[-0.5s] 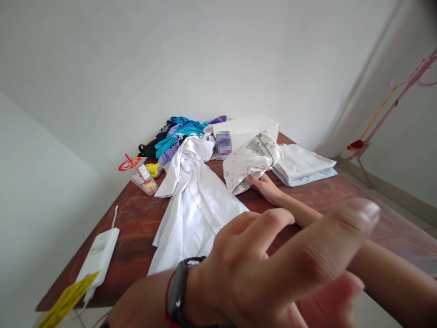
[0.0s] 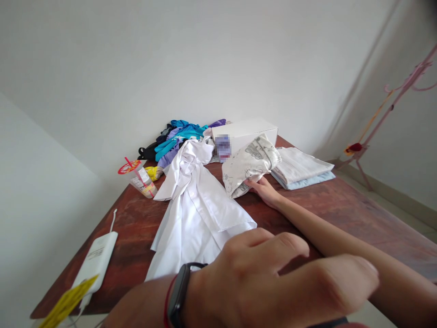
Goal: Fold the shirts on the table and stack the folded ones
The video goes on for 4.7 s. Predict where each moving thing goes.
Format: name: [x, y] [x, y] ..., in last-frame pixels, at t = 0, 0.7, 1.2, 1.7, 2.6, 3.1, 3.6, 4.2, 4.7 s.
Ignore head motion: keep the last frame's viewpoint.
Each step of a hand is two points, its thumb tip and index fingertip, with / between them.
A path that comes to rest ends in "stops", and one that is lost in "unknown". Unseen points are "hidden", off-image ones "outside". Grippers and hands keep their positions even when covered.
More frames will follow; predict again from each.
left hand: outside/[369, 272] outside/[362, 307] outside/[341, 313] unknown
right hand: [244, 180]/[243, 176] [244, 181]/[243, 176] [244, 180]/[242, 175] [244, 180]/[243, 175] [244, 180]/[242, 176] [251, 174]/[246, 169] [258, 171]/[258, 163] [259, 172]/[261, 161] [260, 170]/[261, 159]

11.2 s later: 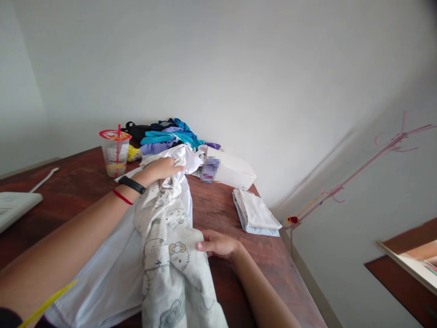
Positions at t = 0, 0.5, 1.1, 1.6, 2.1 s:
white cartoon-print shirt: [172, 248] [173, 250] [176, 232] [170, 240] [170, 240]
left hand: [183, 168]/[175, 169] [167, 190]/[171, 180] [175, 147]/[175, 131] [171, 184]/[163, 163] [165, 178]/[167, 163]

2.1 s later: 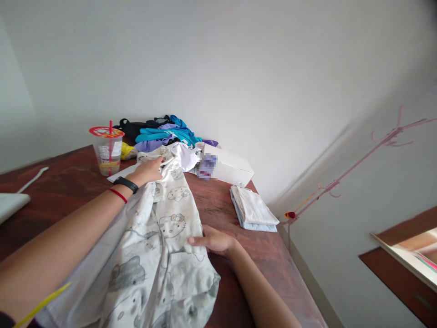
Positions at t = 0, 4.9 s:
white cartoon-print shirt: [166, 239] [153, 236]

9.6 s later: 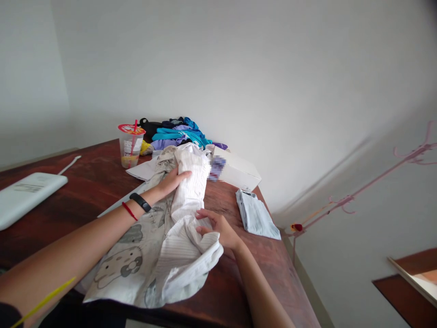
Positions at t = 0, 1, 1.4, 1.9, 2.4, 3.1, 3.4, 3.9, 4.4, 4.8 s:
white pinstriped shirt: [188, 219] [190, 216] [192, 214] [188, 217] [181, 218] [177, 224] stops
left hand: [192, 172]/[193, 168] [188, 138]/[184, 127] [202, 195]/[201, 195] [192, 173]/[180, 177] [196, 190]/[192, 194] [196, 193]/[192, 197] stops
right hand: [197, 231]/[196, 213] [210, 244]/[187, 255] [209, 243]/[186, 252] [212, 237]/[188, 247] [210, 239]/[186, 248] [206, 241]/[184, 248] stops

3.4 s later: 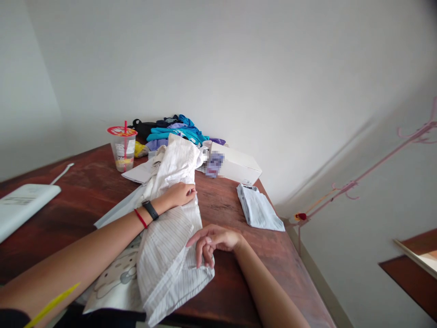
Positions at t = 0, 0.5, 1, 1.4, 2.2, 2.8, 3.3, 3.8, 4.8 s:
right hand: [205, 240]/[186, 249] [205, 242]/[186, 249] [205, 243]/[185, 249] [205, 243]/[185, 249] [204, 242]/[185, 249] [204, 243]/[186, 250] [212, 207]/[209, 210] [237, 207]/[242, 201] [238, 206]/[243, 201]

